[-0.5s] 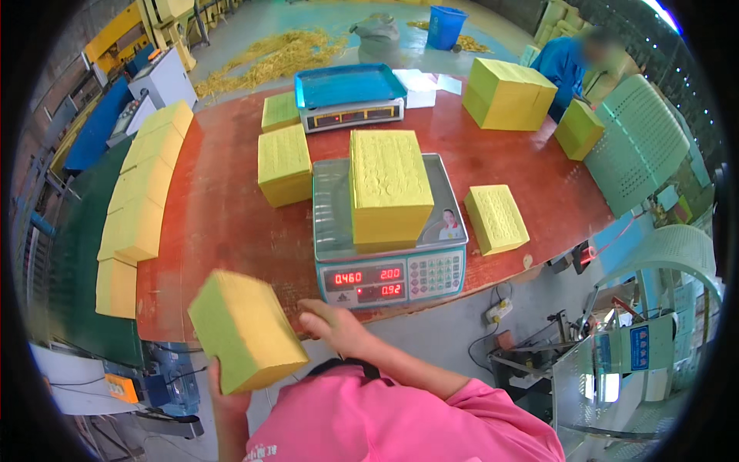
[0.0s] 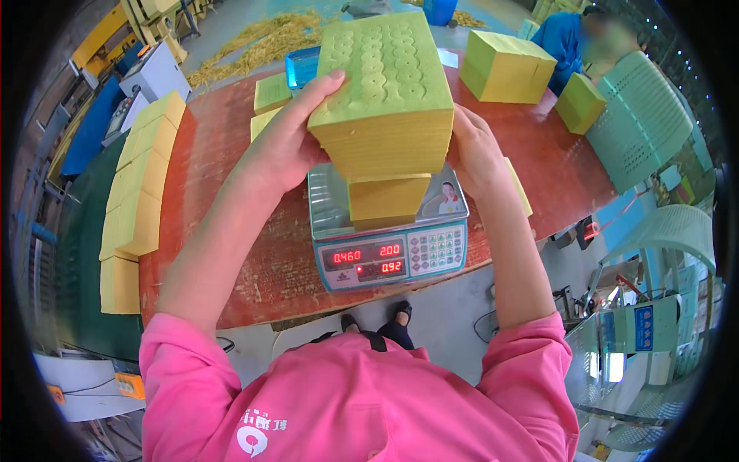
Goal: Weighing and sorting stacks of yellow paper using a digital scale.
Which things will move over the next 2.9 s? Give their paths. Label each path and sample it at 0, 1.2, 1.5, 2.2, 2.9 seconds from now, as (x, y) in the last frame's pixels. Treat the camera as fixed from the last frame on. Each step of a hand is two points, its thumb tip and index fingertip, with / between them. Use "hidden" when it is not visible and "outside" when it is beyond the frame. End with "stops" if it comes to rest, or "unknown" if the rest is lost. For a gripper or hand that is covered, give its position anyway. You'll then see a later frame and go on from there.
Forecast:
thick stack of embossed yellow paper: (383, 98) (388, 118) (379, 117) (387, 113) (387, 113)
left hand: (333, 75)/(354, 80) (321, 99)/(336, 107) (327, 144)/(329, 136) (488, 222)/(503, 193) (469, 302)/(487, 287)
right hand: (447, 99)/(420, 107) (433, 124)/(418, 125) (421, 121)/(404, 118) (482, 145)/(466, 136) (502, 212)/(497, 193)

